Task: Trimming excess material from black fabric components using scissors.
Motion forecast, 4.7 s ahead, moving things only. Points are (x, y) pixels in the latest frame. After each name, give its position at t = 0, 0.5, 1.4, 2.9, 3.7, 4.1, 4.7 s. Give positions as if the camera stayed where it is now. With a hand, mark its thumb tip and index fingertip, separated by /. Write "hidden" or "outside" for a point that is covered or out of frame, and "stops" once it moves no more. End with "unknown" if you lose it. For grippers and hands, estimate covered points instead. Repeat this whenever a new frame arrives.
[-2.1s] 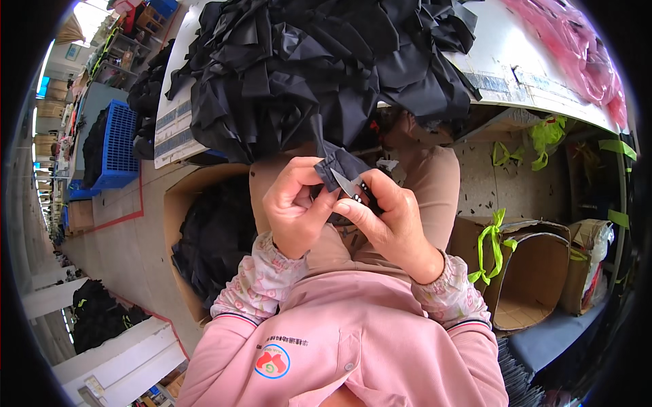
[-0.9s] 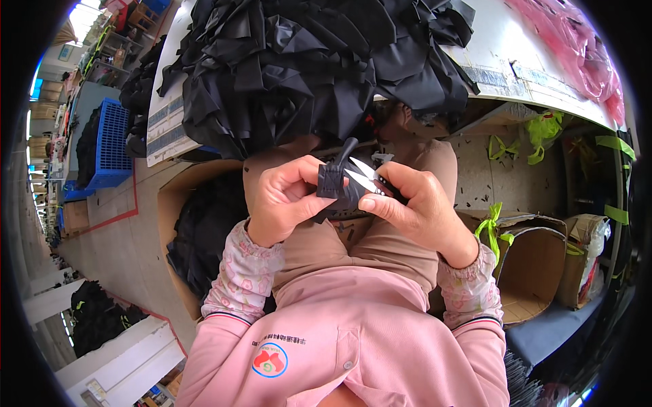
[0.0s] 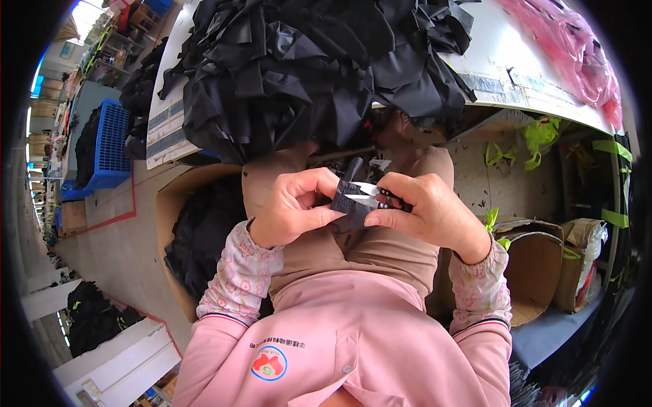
small thread snips: (379, 197) (373, 194) (388, 209) (386, 223) (377, 202) (373, 204) (380, 188)
black fabric piece with strap: (349, 198) (351, 201) (354, 230) (340, 250) (352, 191) (354, 196) (356, 196)
left hand: (340, 216)/(344, 204) (346, 215)/(348, 202) (341, 227)/(348, 220) (337, 251)/(346, 247) (344, 200)/(350, 189) (350, 208)/(354, 198) (346, 217)/(348, 206)
right hand: (373, 226)/(390, 203) (367, 215)/(389, 199) (385, 237)/(396, 215) (386, 247)/(394, 224) (367, 222)/(387, 204) (360, 223)/(379, 204) (362, 209)/(374, 181)

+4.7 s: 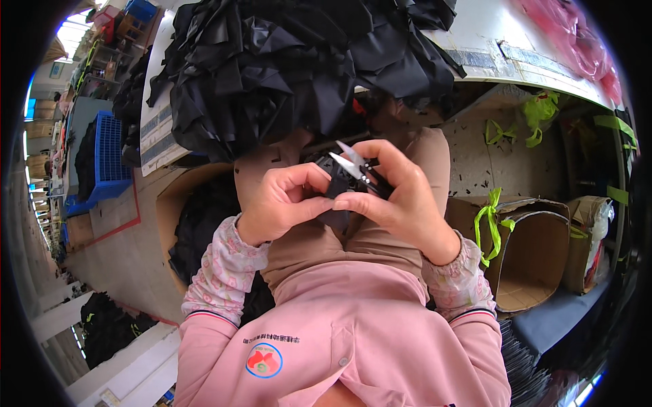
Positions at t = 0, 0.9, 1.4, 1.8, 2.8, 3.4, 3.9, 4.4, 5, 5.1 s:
small thread snips: (361, 173) (381, 176) (391, 184) (388, 185) (387, 184) (378, 186) (390, 189) (387, 185) (382, 188) (383, 190)
black fabric panel: hidden hidden hidden (213, 95) (113, 84) (61, 185) (167, 223) (241, 224) (224, 220) (227, 220)
left hand: (330, 206)/(331, 195) (244, 279)/(238, 277) (209, 148)/(206, 141) (225, 100)/(205, 78) (95, 85)/(98, 81) (32, 199)/(33, 156) (145, 214)/(146, 195) (236, 218)/(227, 217) (237, 227)/(239, 228) (241, 229)/(242, 229)
right hand: (342, 196)/(354, 166) (370, 175)/(385, 179) (380, 184)/(386, 184) (379, 185)/(384, 182) (380, 181)/(383, 178) (368, 185)/(373, 182) (379, 187)/(384, 186) (380, 186)/(385, 183) (374, 189)/(380, 185) (375, 191)/(381, 187)

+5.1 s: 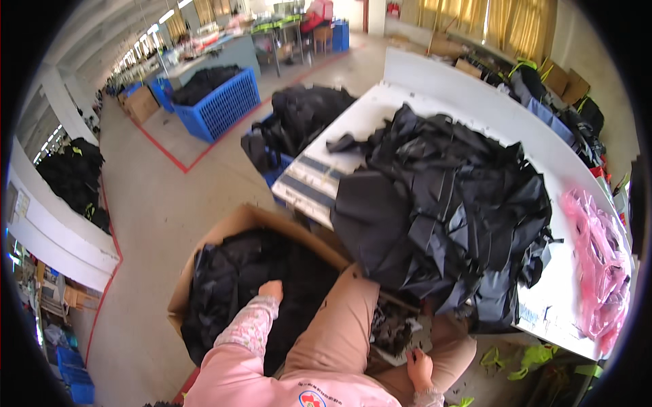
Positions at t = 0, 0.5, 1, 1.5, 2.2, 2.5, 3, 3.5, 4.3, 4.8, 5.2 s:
small thread snips: (413, 357) (408, 342) (417, 350) (505, 260) (449, 228) (492, 211) (580, 157) (559, 220) (533, 232) (522, 330) (470, 356)
black fabric panel: (275, 273) (269, 213) (444, 212) (431, 214) hidden hidden hidden hidden hidden hidden hidden
bundle of black fabric pieces: (413, 229) (413, 229) (413, 229) (420, 236) (430, 212) (488, 174) (544, 164) (494, 201) (459, 206) (509, 231) (509, 231)
black fabric piece with strap: hidden hidden hidden hidden hidden hidden hidden hidden (499, 204) (499, 204) (513, 194)
left hand: (279, 290)/(279, 291) (213, 179)/(211, 177) (457, 178)/(449, 164) (405, 220)/(398, 175) (419, 221)/(416, 196) unknown
right hand: (408, 354)/(413, 354) (403, 341)/(407, 343) (414, 346)/(415, 345) (503, 252)/(510, 240) (449, 218)/(450, 212) (482, 202)/(495, 187) (583, 144)/(573, 138) (558, 213)/(557, 208) (542, 250)/(541, 243) (523, 324)/(512, 318) (471, 350)/(460, 346)

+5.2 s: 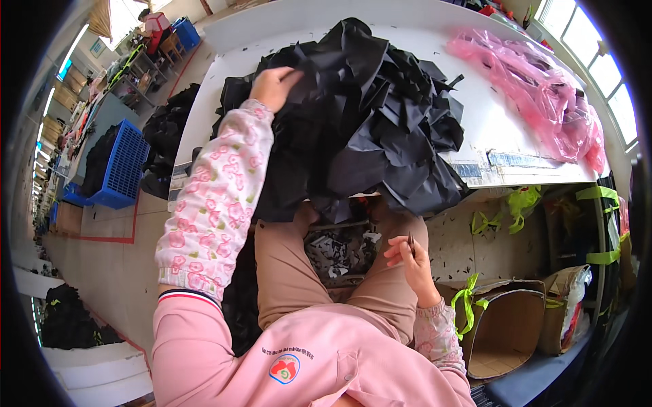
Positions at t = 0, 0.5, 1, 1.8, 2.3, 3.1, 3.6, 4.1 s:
small thread snips: (412, 247) (383, 223) (384, 204) hidden hidden (408, 227) (413, 267) (366, 263)
black fabric piece with strap: (316, 79) (74, 103) (319, 293) (334, 289) (336, 263) (357, 240) (356, 249) (348, 261)
left hand: (303, 74)/(296, 75) (68, 123)/(82, 72) (297, 278)/(303, 267) (347, 266)/(354, 251) (328, 239)/(326, 239) (327, 244)/(326, 234) (332, 252)/(307, 208) (330, 258)/(334, 249)
right hand: (407, 242)/(395, 243) (371, 224)/(354, 220) (366, 202)/(369, 198) (358, 269)/(373, 263) (386, 235)/(371, 235) (383, 245)/(397, 211) (388, 254)/(400, 231) (354, 263)/(359, 252)

